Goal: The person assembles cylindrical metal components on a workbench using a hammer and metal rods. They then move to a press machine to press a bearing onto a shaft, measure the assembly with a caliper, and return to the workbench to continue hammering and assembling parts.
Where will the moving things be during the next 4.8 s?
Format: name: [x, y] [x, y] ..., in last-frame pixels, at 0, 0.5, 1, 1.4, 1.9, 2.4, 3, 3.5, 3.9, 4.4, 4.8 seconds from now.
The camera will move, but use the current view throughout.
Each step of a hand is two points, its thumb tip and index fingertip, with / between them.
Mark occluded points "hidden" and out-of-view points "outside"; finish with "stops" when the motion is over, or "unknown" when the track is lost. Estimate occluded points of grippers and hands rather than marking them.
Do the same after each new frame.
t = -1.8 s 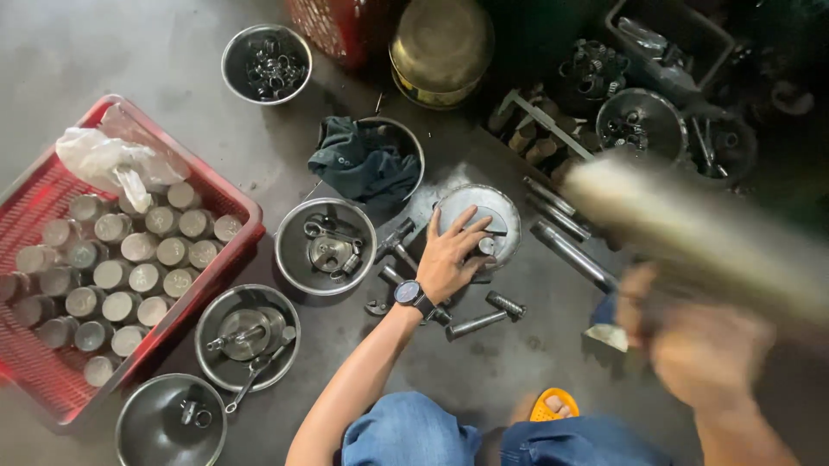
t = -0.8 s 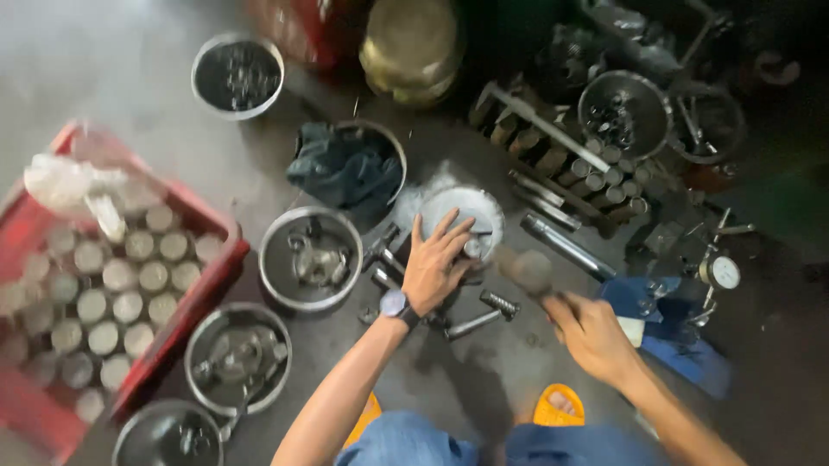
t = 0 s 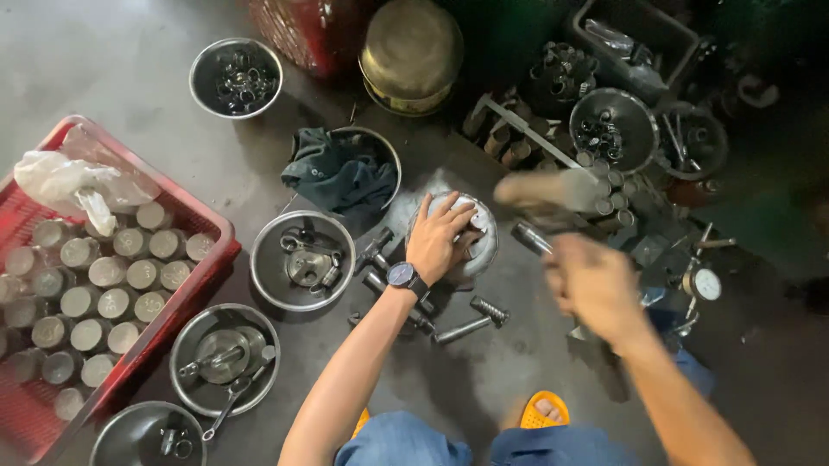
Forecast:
steel hammer: [560, 223] [534, 269] [615, 269] [543, 324] [529, 316] [532, 302] stops
dark green rag: [337, 175] [337, 175] [337, 175] [337, 175] [339, 167] [357, 162] [502, 341] [517, 342] [502, 341] [506, 352] [527, 306]
left hand: [475, 237]/[474, 214] [480, 239]/[478, 213] [476, 243]/[474, 216] [478, 244]/[477, 216] [399, 199]/[384, 175] [316, 141]/[311, 130] [463, 265]/[465, 260] [487, 348]/[484, 335] [456, 312]/[460, 313] [562, 370]/[553, 318] [562, 390]/[575, 338]
right hand: [566, 245]/[552, 269] [528, 261]/[534, 269] [558, 279]/[561, 263] [532, 315]/[541, 328] [523, 328]/[533, 316] [532, 301]/[529, 290] [569, 324]/[569, 295] [602, 321]/[589, 302] [571, 340]/[558, 334] [527, 366]/[519, 362] [561, 305]/[557, 266]

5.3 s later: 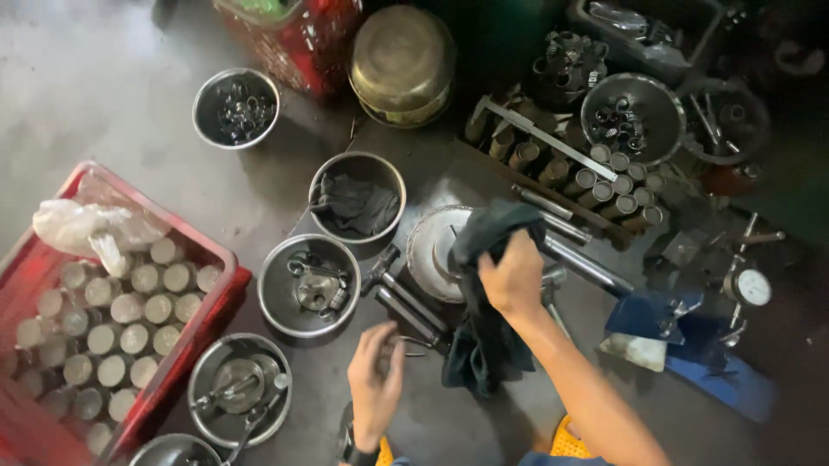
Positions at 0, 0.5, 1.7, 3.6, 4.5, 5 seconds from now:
dark green rag: [490, 291] [495, 286] [487, 341] [525, 326] [518, 340] [514, 334]
crankshaft half with crank pin: [451, 249] [476, 239] [472, 328] [463, 251] stops
left hand: [403, 344]/[395, 326] [405, 341]/[410, 325] [479, 345]/[479, 300] [375, 304]/[365, 299] [489, 255]/[478, 223] [339, 253]/[339, 251]
right hand: [489, 251]/[509, 224] [468, 252]/[484, 243] [501, 391]/[513, 360] [590, 347]/[571, 333] [573, 342]/[554, 334] unknown

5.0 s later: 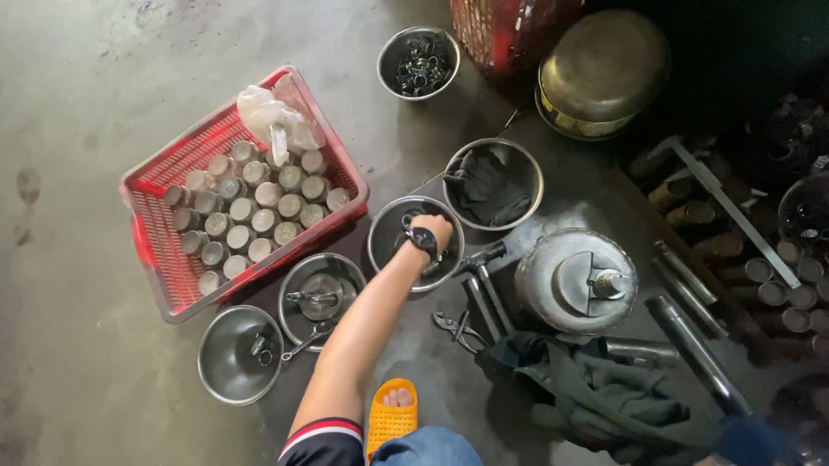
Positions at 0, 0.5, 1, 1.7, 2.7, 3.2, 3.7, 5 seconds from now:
dark green rag: [594, 391] [596, 381] [599, 370] [573, 419] [577, 359] [584, 385] hidden [502, 163]
steel connecting rod: [417, 230] [433, 255] [599, 337] [619, 379] [594, 380] [488, 368] [433, 341] [707, 382]
left hand: [446, 230]/[446, 229] [423, 276]/[423, 261] [572, 358]/[568, 345] [604, 382]/[608, 366] [586, 384]/[585, 382] [484, 380]/[486, 373] [432, 352]/[441, 348] [487, 207]/[508, 183]

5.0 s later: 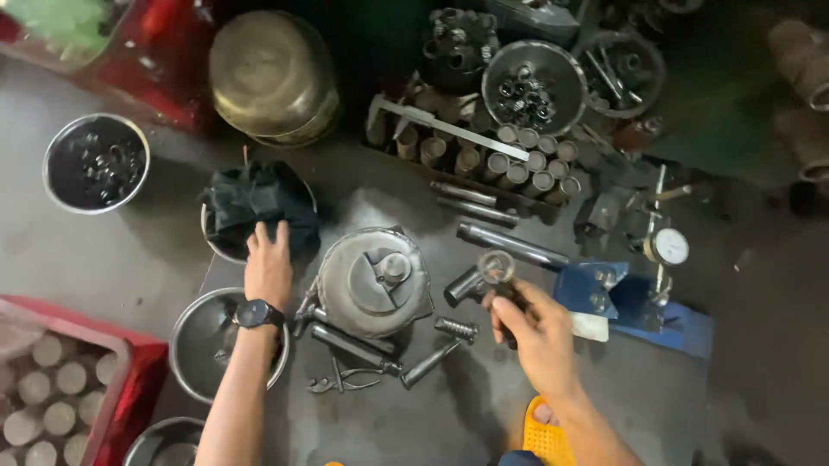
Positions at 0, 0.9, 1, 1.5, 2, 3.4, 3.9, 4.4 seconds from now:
crankshaft half with crank pin: [381, 278] [381, 278] [381, 278] [381, 278] [388, 270] outside outside [281, 355]
steel connecting rod: [503, 295] [429, 274] [423, 269] [421, 266] [424, 265] [406, 437] [447, 370] [336, 317]
left hand: [279, 254]/[280, 220] [379, 295]/[348, 242] [403, 289]/[372, 228] [410, 282]/[396, 244] [413, 283]/[394, 239] outside [280, 399]/[411, 319] [217, 358]/[272, 314]
right hand: [500, 299]/[493, 282] [431, 284]/[436, 260] [421, 280]/[420, 259] [421, 275]/[414, 260] [425, 271]/[419, 254] outside/[548, 457] outside [324, 311]/[340, 297]

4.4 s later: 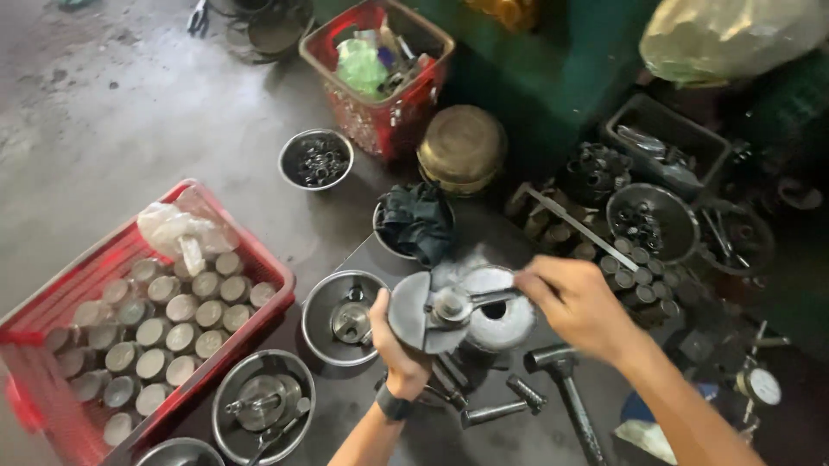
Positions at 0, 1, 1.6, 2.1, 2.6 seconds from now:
crankshaft half with crank pin: [430, 313] [407, 325] outside [203, 198] [521, 375]
steel connecting rod: [490, 298] [445, 339] outside [235, 155] [532, 377]
left hand: [393, 295]/[435, 284] [373, 285]/[402, 282] unknown
right hand: [496, 284]/[502, 284] [468, 425]/[423, 403] [479, 289]/[471, 278] [514, 305]/[489, 298] [517, 430]/[501, 354]

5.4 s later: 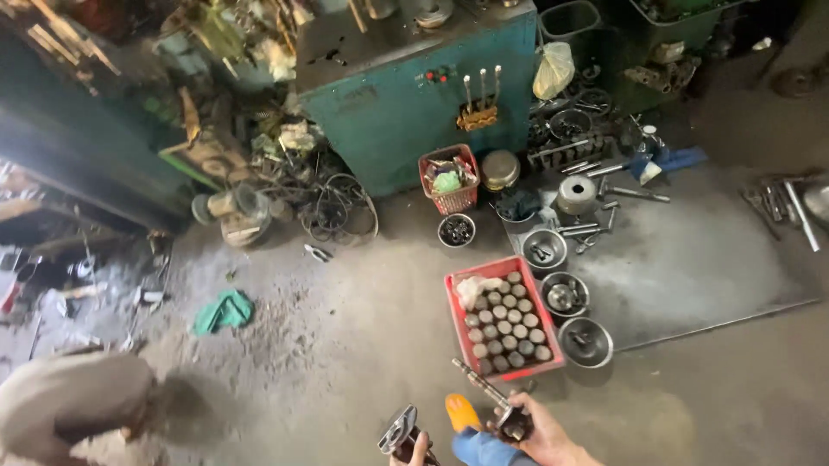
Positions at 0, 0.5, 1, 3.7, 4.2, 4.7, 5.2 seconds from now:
crankshaft half with crank pin: [505, 414] [390, 292] [397, 166] outside outside outside hidden
steel connecting rod: [513, 430] [393, 308] [398, 180] hidden hidden hidden hidden
crankshaft half with pin hole: hidden hidden [339, 178] hidden [441, 11] outside outside
right hand: [517, 400]/[508, 406] [400, 285]/[403, 286] [408, 169]/[407, 172] outside [462, 44]/[460, 45] outside outside

